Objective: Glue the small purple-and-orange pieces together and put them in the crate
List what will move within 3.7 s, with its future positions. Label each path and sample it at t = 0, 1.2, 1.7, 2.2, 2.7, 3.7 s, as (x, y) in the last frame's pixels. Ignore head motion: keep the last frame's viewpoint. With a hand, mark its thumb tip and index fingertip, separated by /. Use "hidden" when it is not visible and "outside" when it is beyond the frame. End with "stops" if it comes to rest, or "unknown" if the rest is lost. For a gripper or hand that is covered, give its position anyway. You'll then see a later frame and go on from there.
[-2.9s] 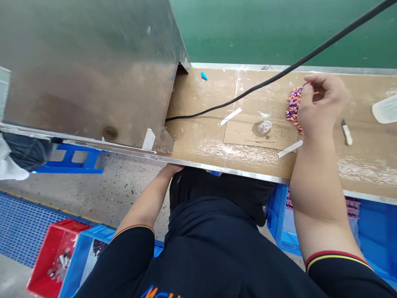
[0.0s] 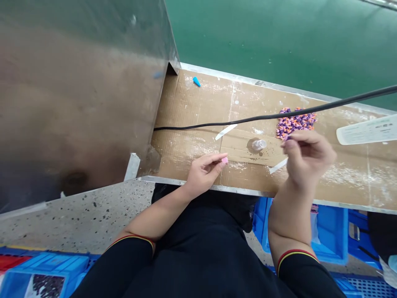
small purple-and-orange piece: (289, 138) (231, 166) (218, 162) (218, 162) (220, 164) (227, 166)
small pink piece: (225, 160) (222, 164) (215, 160) (216, 160) (219, 163) (226, 164)
left hand: (226, 163)/(229, 156) (219, 164)/(223, 162) (212, 160)/(214, 161) (213, 162)/(215, 161) (216, 165)/(219, 164) (219, 173)/(228, 167)
right hand: (283, 141)/(287, 141) (233, 169)/(232, 167) (219, 166)/(217, 163) (218, 165)/(217, 163) (221, 166)/(219, 166) (228, 168)/(225, 168)

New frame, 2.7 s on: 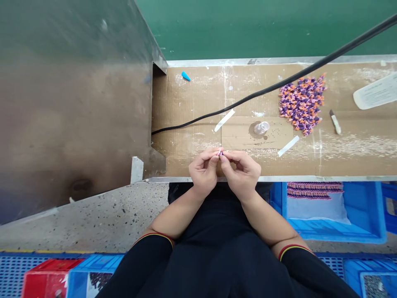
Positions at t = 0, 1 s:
left hand: (217, 156)/(219, 155) (221, 163)/(228, 155)

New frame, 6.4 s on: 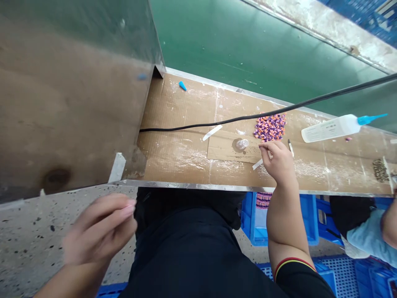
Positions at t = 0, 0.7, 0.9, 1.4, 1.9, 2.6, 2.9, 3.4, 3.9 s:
small purple-and-orange piece: (259, 146) (253, 159) (235, 166) (224, 168) (223, 166) (216, 166) stops
small pink piece: (132, 207) (215, 167) stops
left hand: (138, 209)/(134, 216) (217, 168)/(218, 166) (219, 165)/(215, 156) (216, 166)/(218, 159) (213, 166)/(213, 161) (213, 166)/(211, 165) (214, 168)/(215, 166) (210, 172)/(219, 165) (206, 173)/(215, 167)
right hand: (261, 147)/(256, 148) (255, 161)/(252, 159) (236, 168)/(234, 165) (228, 171)/(224, 168) (225, 170)/(223, 166) (217, 170)/(214, 166) stops

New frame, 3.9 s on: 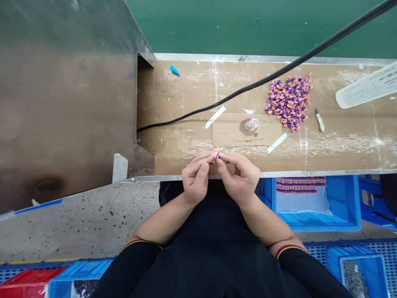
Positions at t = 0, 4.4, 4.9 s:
right hand: (219, 159)/(214, 157) (270, 108)/(268, 107) (272, 107)/(269, 104)

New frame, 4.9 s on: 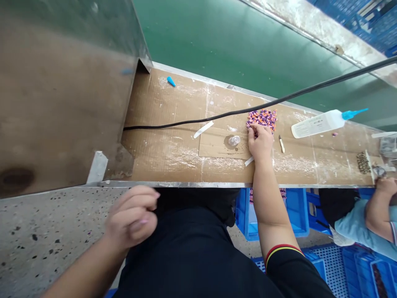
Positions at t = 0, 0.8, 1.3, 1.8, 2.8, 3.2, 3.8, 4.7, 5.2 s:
small purple-and-orange piece: hidden (242, 139) (239, 138) (249, 149) (213, 162) (212, 162) (207, 161) stops
small pink piece: (144, 221) (199, 166) (199, 165) (198, 163) (203, 157) (204, 159) (201, 156) (204, 159) (204, 161)
left hand: (166, 200)/(157, 207) (196, 165)/(201, 167) (197, 164)/(200, 166) (195, 163)/(199, 165) (205, 157)/(201, 153) (207, 159)/(205, 157) (202, 158)/(201, 158) (205, 162)/(203, 159) (204, 164)/(206, 162)
right hand: (251, 129)/(248, 126) (243, 139)/(239, 140) (243, 138)/(238, 140) (250, 150)/(246, 151) (216, 164)/(216, 162) (214, 165)/(213, 163) (210, 165)/(207, 160) (208, 163)/(205, 161) (207, 164)/(205, 163)

